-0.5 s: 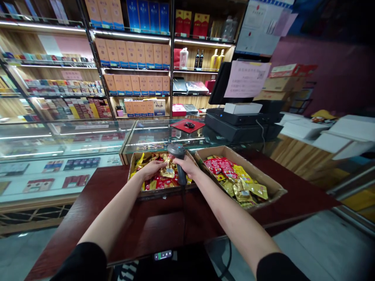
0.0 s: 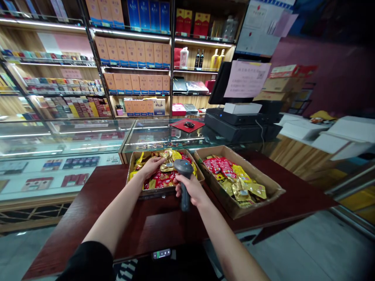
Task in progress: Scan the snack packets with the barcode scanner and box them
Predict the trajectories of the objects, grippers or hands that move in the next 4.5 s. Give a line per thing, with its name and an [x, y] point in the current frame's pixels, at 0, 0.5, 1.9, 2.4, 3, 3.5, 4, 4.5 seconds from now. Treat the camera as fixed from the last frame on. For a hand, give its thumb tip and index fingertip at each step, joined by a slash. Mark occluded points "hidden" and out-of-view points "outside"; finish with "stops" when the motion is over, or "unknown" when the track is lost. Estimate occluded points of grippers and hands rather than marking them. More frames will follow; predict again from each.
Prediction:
dark gray handheld barcode scanner: [185, 180] [175, 188] [176, 187] [183, 163] [216, 154] [238, 160] [196, 156] [184, 154]
gold foil snack packet: [169, 161] [167, 157] [166, 158] [182, 156] [204, 154] hidden hidden hidden
left hand: [168, 159]/[168, 161] [166, 157]/[164, 154] [166, 158]/[166, 154] unknown
right hand: [176, 175]/[177, 177] [163, 186]/[167, 193] [165, 188]/[169, 195] [177, 160]/[176, 158] [211, 149]/[213, 149] [233, 151]/[233, 150] [190, 148]/[190, 148] [178, 149]/[180, 148]

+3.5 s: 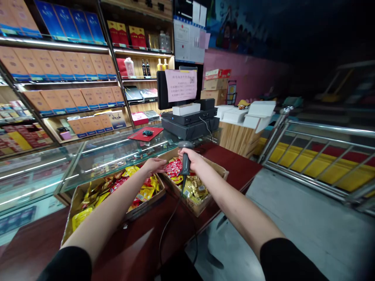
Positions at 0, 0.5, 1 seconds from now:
dark gray handheld barcode scanner: [186, 160] [149, 168] [140, 169]
left hand: [169, 161]/[167, 162] [125, 170]/[125, 172] [128, 174]/[127, 175]
right hand: [180, 152]/[180, 152] [140, 162]/[141, 162] [133, 165]/[134, 164]

